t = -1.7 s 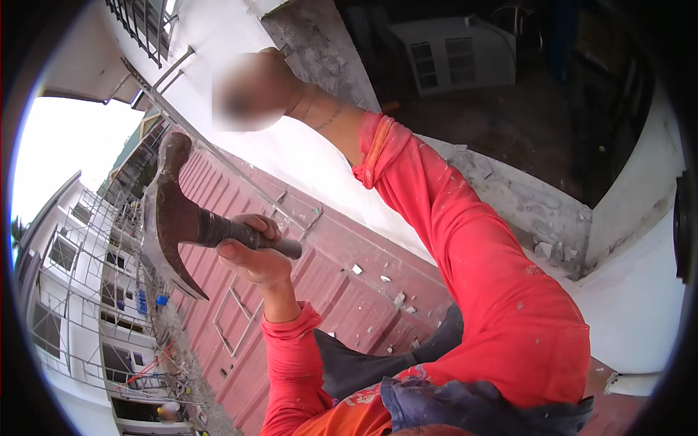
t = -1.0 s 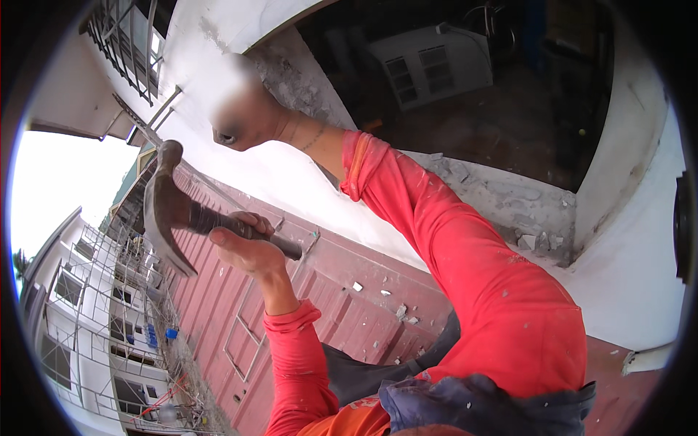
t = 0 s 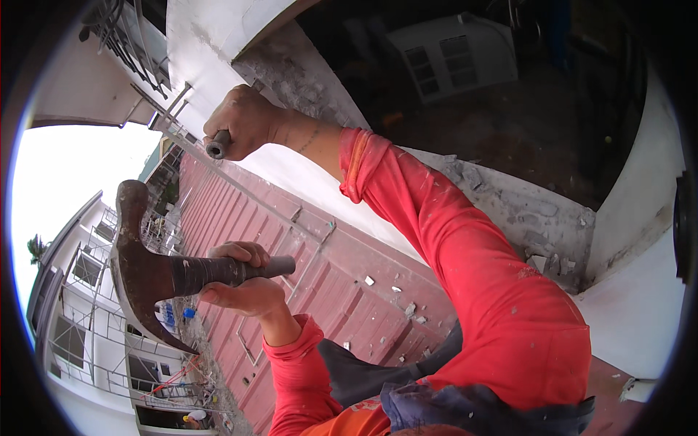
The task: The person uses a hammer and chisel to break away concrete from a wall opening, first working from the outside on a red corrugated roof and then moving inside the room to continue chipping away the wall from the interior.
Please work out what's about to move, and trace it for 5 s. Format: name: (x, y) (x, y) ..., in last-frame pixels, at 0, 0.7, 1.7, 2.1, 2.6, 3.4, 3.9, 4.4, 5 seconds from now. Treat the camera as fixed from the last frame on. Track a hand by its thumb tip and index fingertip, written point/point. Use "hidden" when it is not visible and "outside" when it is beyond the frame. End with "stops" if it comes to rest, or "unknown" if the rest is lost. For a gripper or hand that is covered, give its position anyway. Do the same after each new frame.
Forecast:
claw hammer with wrapped handle: (183, 276) (211, 225) (214, 222) (179, 251) (204, 183) (149, 226) (135, 289) (165, 287) (179, 258)
steel chisel: (219, 144) (229, 119) (260, 110) (206, 131) (210, 110) (203, 108) (209, 140) (210, 127) (216, 132)
left hand: (197, 300)/(241, 254) (215, 257)/(260, 228) (218, 243)/(261, 227) (184, 275)/(231, 248) (207, 203)/(249, 210) (155, 260)/(213, 226) (146, 318)/(195, 259) (184, 306)/(222, 242) (190, 290)/(228, 246)
right hand: (212, 142)/(227, 136) (218, 125)/(237, 118) (249, 109)/(269, 108) (199, 136)/(204, 131) (196, 118)/(211, 114) (196, 120)/(201, 113) (201, 139)/(210, 135) (203, 127)/(215, 124) (213, 134)/(220, 130)

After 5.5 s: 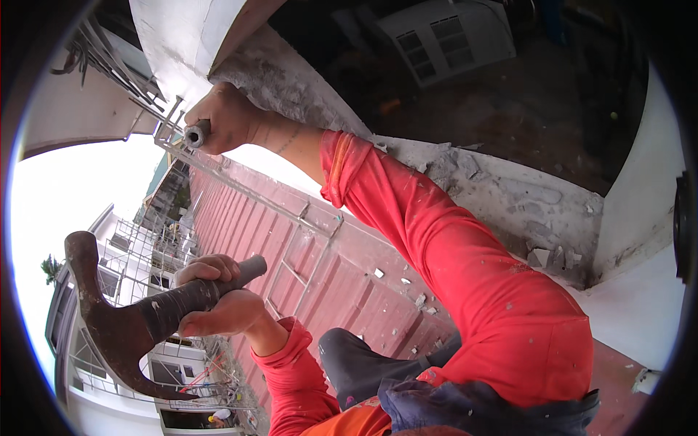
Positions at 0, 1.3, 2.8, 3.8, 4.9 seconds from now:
claw hammer with wrapped handle: (159, 313) (189, 232) (203, 215) (281, 304) (320, 305)
steel chisel: (199, 133) (227, 126) (207, 130) (238, 164) (361, 89)
left hand: (178, 338)/(211, 274) (195, 258)/(241, 240) (216, 231)/(247, 220) (281, 311)/(305, 320) (329, 308)/(333, 319)
right hand: (194, 138)/(209, 131) (223, 125)/(239, 120) (199, 135)/(215, 128) (223, 160)/(239, 152) (367, 103)/(370, 104)

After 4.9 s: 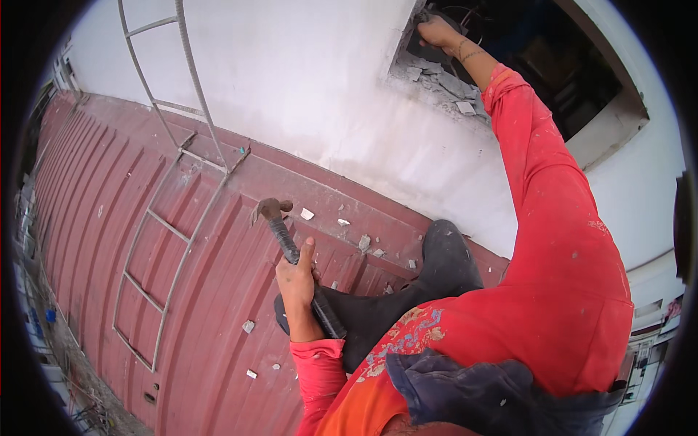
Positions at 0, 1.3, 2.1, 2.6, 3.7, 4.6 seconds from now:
claw hammer with wrapped handle: (285, 240) (301, 244) (363, 147) (322, 186) (368, 175) (351, 187)
steel chisel: (424, 17) (364, 113) (370, 106) (388, 102) (387, 109) (384, 97)
left hand: (309, 240)/(307, 260) (337, 255)/(332, 272) (380, 165)/(373, 180) (347, 198)/(348, 210) (397, 190)/(373, 188) (379, 198)/(363, 194)
right hand: (419, 28)/(418, 31) (356, 115)/(375, 110) (371, 110)/(377, 104) (368, 107)/(392, 99) (372, 92)/(391, 100) (365, 106)/(381, 110)

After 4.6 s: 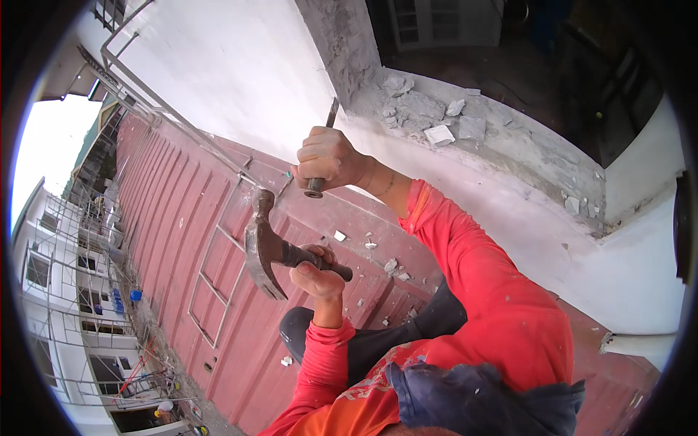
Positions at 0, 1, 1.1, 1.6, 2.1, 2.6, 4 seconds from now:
claw hammer with wrapped handle: (290, 255) (321, 228) (309, 273) (300, 252) (314, 261) (302, 254) (311, 250)
steel chisel: (322, 158) (335, 157) (332, 158) (323, 159) (334, 153) (350, 114) (389, 48)
left hand: (299, 271)/(320, 251) (335, 250)/(335, 233) (328, 277)/(333, 242) (313, 269)/(324, 249) (335, 250)/(339, 230) (306, 267)/(327, 266) (313, 260)/(333, 274)
right hand: (301, 175)/(315, 176) (316, 145)/(337, 149) (314, 146)/(334, 149) (306, 152)/(325, 152) (316, 141)/(338, 143) (344, 115)/(338, 108) (376, 54)/(380, 52)

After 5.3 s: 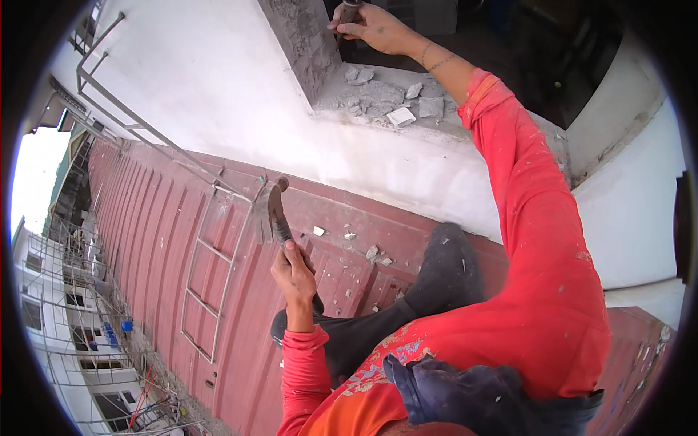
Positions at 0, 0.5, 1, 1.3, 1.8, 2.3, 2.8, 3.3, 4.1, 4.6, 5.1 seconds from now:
claw hammer with wrapped handle: (284, 231) (322, 61) (350, 64) (363, 67) (360, 70) (346, 96) (330, 55) (323, 89) (325, 71) (324, 67) (304, 28)
steel chisel: (347, 13) (350, 24) (347, 39) (363, 43) (360, 47) (357, 48) (342, 45) (341, 47) (329, 43) (329, 42) (333, 32)
left hand: (288, 238)/(305, 257) (337, 72)/(308, 131) (378, 59)/(332, 104) (401, 58)/(349, 100) (381, 80)/(337, 123) (371, 90)/(333, 120) (347, 61)/(317, 110) (354, 84)/(322, 121) (349, 74)/(319, 122) (347, 70)/(317, 119) (326, 48)/(315, 99)
right hand: (343, 28)/(335, 20) (341, 41)/(338, 32) (340, 56)/(336, 45) (347, 53)/(344, 43) (350, 61)/(346, 53) (349, 63)/(345, 54) (338, 61)/(334, 51) (339, 62)/(334, 53) (327, 60)/(327, 53) (329, 59)/(329, 52) (328, 54)/(328, 49)

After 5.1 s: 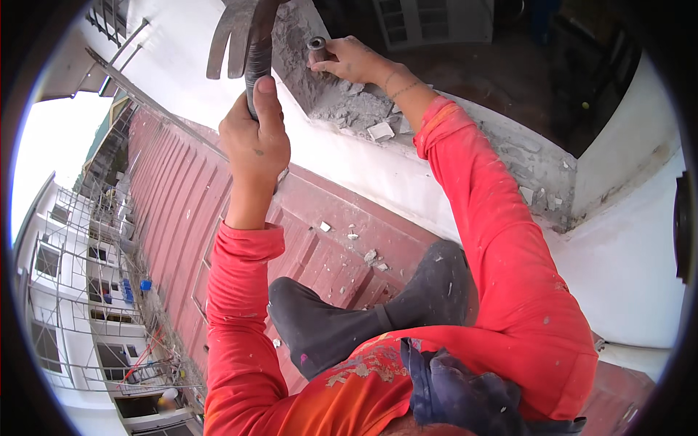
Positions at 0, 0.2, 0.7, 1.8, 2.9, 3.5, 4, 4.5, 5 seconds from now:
claw hammer with wrapped handle: (257, 65) (271, 61) (274, 84) outside outside (302, 120) (269, 133) (226, 271) (245, 245)
steel chisel: (317, 50) (318, 54) (312, 60) (345, 34) (333, 36) (342, 64) (346, 61) outside (294, 59)
left hand: (269, 85)/(278, 124) (271, 73)/(276, 121) (275, 85)/(283, 129) (363, 15)/(311, 52) outside/(297, 28) (317, 118)/(292, 137) (274, 133)/(273, 168) (228, 275)/(249, 289) (241, 255)/(264, 267)
right hand: (311, 73)/(314, 67) (312, 74)/(319, 68) (312, 75)/(317, 67) (334, 48)/(335, 46) (325, 52)/(328, 51) (333, 81)/(330, 72) (338, 74)/(336, 69) (283, 3)/outside (271, 74)/(282, 70)

